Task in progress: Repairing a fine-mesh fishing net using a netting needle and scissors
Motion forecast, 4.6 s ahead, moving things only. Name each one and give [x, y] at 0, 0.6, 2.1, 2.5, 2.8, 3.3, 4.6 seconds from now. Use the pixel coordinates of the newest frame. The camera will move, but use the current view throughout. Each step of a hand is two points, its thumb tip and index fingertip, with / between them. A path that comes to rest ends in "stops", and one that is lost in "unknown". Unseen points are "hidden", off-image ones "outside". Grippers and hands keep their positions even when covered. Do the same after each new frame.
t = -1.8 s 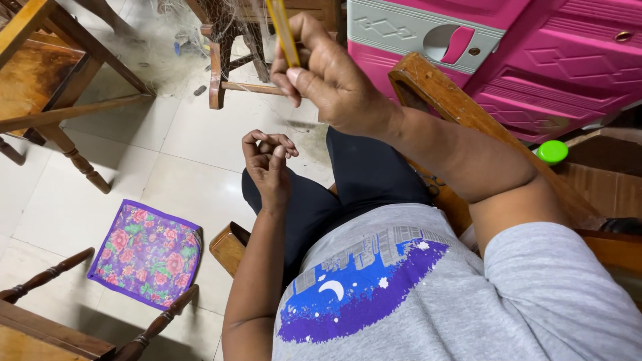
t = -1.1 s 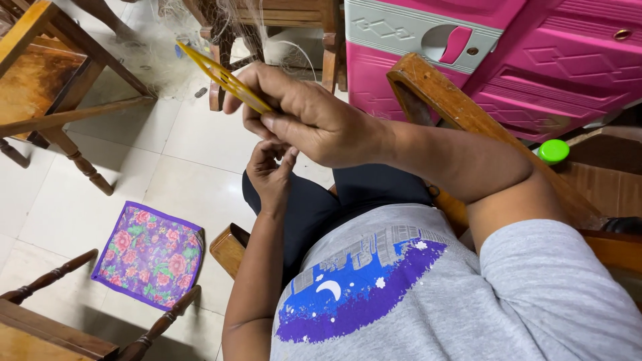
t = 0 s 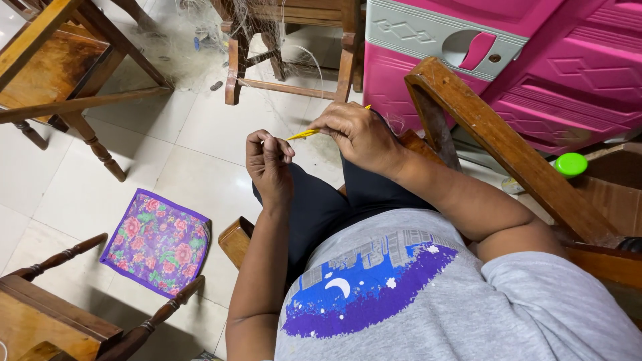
yellow netting needle: [329, 124] [307, 139] [344, 169] [373, 83] [327, 72] [314, 74] [293, 207]
fine-mesh fishing net: [261, 40] [263, 42] [282, 44] [288, 48] [283, 27] [286, 27] [287, 49]
left hand: [269, 138]/[269, 137] [279, 141]/[280, 139] [322, 147]/[315, 144] [325, 149]/[327, 145] [326, 150]/[329, 146] [326, 147]/[330, 143] [312, 144]/[315, 145]
right hand: [316, 127]/[309, 130] [303, 137]/[294, 130] [336, 180]/[332, 181] [354, 102]/[340, 98] [312, 99]/[323, 110] [301, 108]/[312, 119] [282, 236]/[279, 237]

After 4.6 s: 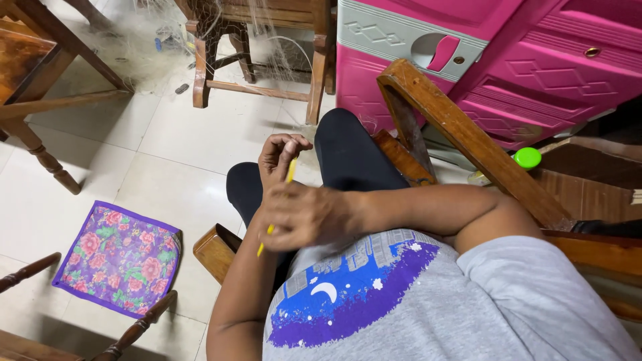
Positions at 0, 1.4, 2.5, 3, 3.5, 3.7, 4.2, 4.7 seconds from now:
yellow netting needle: [278, 206] [298, 184] [307, 194] [303, 201] [309, 208] [313, 207] [340, 193] [317, 207]
fine-mesh fishing net: [263, 45] [264, 47] [266, 49] [266, 48] [264, 47] [260, 46] [263, 49] [252, 35]
right hand: [268, 236]/[264, 237] [292, 216]/[287, 217] [297, 198]/[275, 181] [294, 207]/[269, 183] [295, 218]/[269, 201] [304, 215]/[281, 197] [316, 207]/[297, 187] [310, 220]/[279, 199]

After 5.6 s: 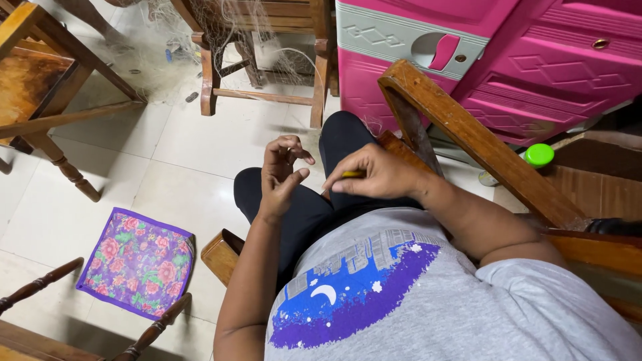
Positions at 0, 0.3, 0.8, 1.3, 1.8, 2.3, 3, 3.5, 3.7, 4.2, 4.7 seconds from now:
yellow netting needle: [353, 174] [372, 141] [347, 179] [319, 163] [321, 107] [301, 127] [327, 194] [373, 155] [359, 198] [314, 210] [338, 122]
fine-mesh fishing net: [263, 45] [262, 51] [264, 50] [259, 49] [252, 53] [258, 55] [259, 60] [262, 60] stops
left hand: [308, 167]/[294, 143] [307, 171]/[284, 151] [308, 158]/[294, 144] [280, 145]/[290, 149] [273, 148]/[293, 148] [278, 149]/[296, 155] [278, 149]/[295, 147] [287, 147]/[301, 148] [272, 147]/[292, 152] [301, 149]/[301, 150] [282, 143]/[284, 147]
right hand: [331, 192]/[321, 190] [348, 153]/[342, 153] [324, 193]/[309, 186] [315, 168]/[296, 168] [290, 133]/[298, 133] [286, 151]/[286, 139] [318, 217]/[308, 216] [379, 202]/[374, 185] [351, 242]/[337, 233] [301, 243]/[296, 242] [312, 128]/[309, 129]

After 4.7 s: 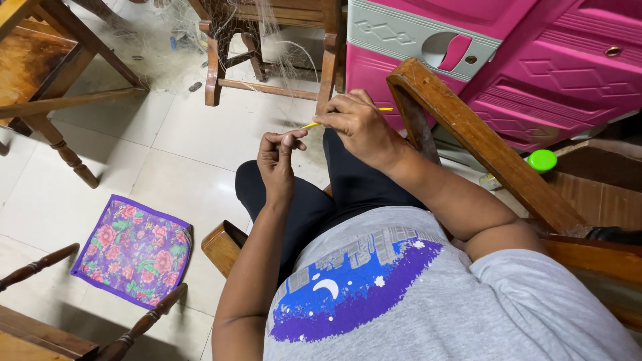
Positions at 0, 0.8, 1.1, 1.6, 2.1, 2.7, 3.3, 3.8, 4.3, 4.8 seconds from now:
yellow netting needle: [347, 116] [307, 151] [337, 183] [349, 133] [328, 139] [345, 151] [355, 144] [367, 136] [367, 132] [370, 131]
fine-mesh fishing net: [274, 45] [282, 49] [278, 50] [276, 50] [279, 55] [293, 54] [295, 51] [308, 54] [303, 60] [304, 57]
left hand: [289, 136]/[290, 140] [306, 147]/[304, 150] [300, 141]/[302, 139] [275, 156]/[294, 131] [270, 155]/[285, 121] [299, 140]/[296, 120] [288, 135]/[289, 132] [318, 129]/[323, 131] [310, 138]/[308, 135] [302, 134]/[303, 130]
right hand: [320, 121]/[317, 123] [301, 164]/[303, 165] [335, 210]/[317, 201] [327, 141]/[320, 143] [315, 142]/[313, 142] [323, 151]/[322, 152] [328, 150]/[324, 151] [339, 141]/[336, 140] [336, 140]/[334, 138] [337, 139]/[331, 134]

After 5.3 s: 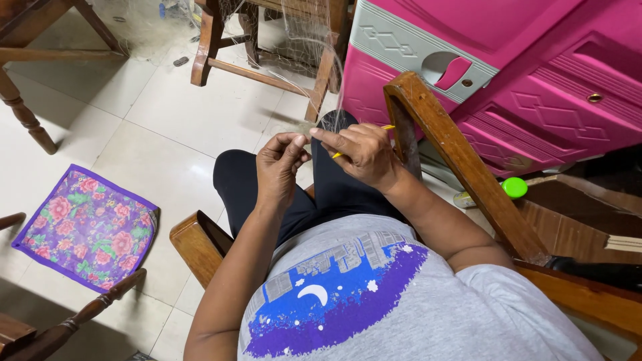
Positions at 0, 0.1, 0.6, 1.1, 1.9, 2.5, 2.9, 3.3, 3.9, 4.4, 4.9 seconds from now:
yellow netting needle: [363, 140] [365, 141] [369, 141] [367, 138] [354, 138] [344, 122] [331, 107] [279, 81] [260, 117] [210, 171] [170, 104]
fine-mesh fishing net: [311, 55] [313, 56] [314, 59] [309, 62] [305, 59] [285, 41] [268, 38] [261, 37] [267, 41] [267, 36] [228, 13]
left hand: [301, 136]/[303, 135] [306, 140]/[308, 140] [297, 141]/[299, 140] [311, 150]/[312, 146] [284, 139]/[288, 138] [244, 122]/[247, 121] [241, 128]/[243, 130] [249, 133]/[249, 135] [245, 136]/[247, 134] [236, 133]/[240, 134] [231, 146]/[240, 152]
right hand: [326, 143]/[313, 131] [326, 143]/[315, 133] [332, 148]/[322, 143] [330, 145]/[318, 141] [317, 145]/[309, 143] [324, 124]/[318, 115] [341, 119]/[308, 99] [254, 95]/[269, 111] [260, 143]/[262, 148] [203, 185]/[196, 187] [165, 115]/[167, 104]

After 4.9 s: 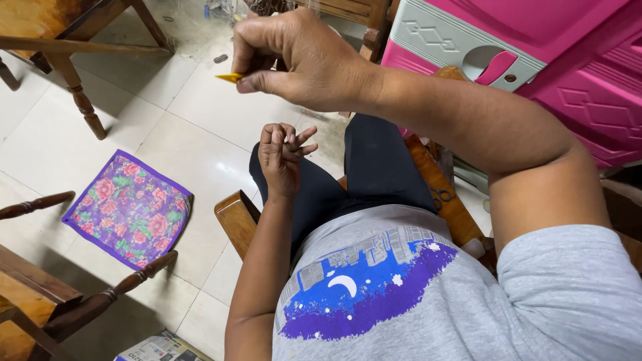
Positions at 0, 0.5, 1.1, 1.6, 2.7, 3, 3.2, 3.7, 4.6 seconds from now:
yellow netting needle: [243, 78] [247, 55] [238, 63] [237, 58] [337, 109] [327, 120] [312, 129] [341, 182] [369, 157]
fine-mesh fishing net: [286, 6] [299, 107] [300, 110] [298, 106] [312, 34] [312, 35] [311, 35] [312, 39] [319, 48]
left hand: [276, 130]/[284, 137] [275, 130]/[280, 133] [287, 130]/[287, 128] [286, 127]/[289, 128] [292, 131]/[295, 129] [297, 132]/[300, 131] [296, 132]/[296, 133] [289, 127]/[293, 128] [323, 136]/[320, 132]
right hand: [236, 89]/[241, 78] [241, 67]/[246, 62] [231, 77]/[236, 66] [226, 69]/[237, 67] [302, 120]/[310, 121] [298, 131]/[298, 120] [286, 160]/[284, 157] [319, 190]/[309, 197] [350, 157]/[339, 156]

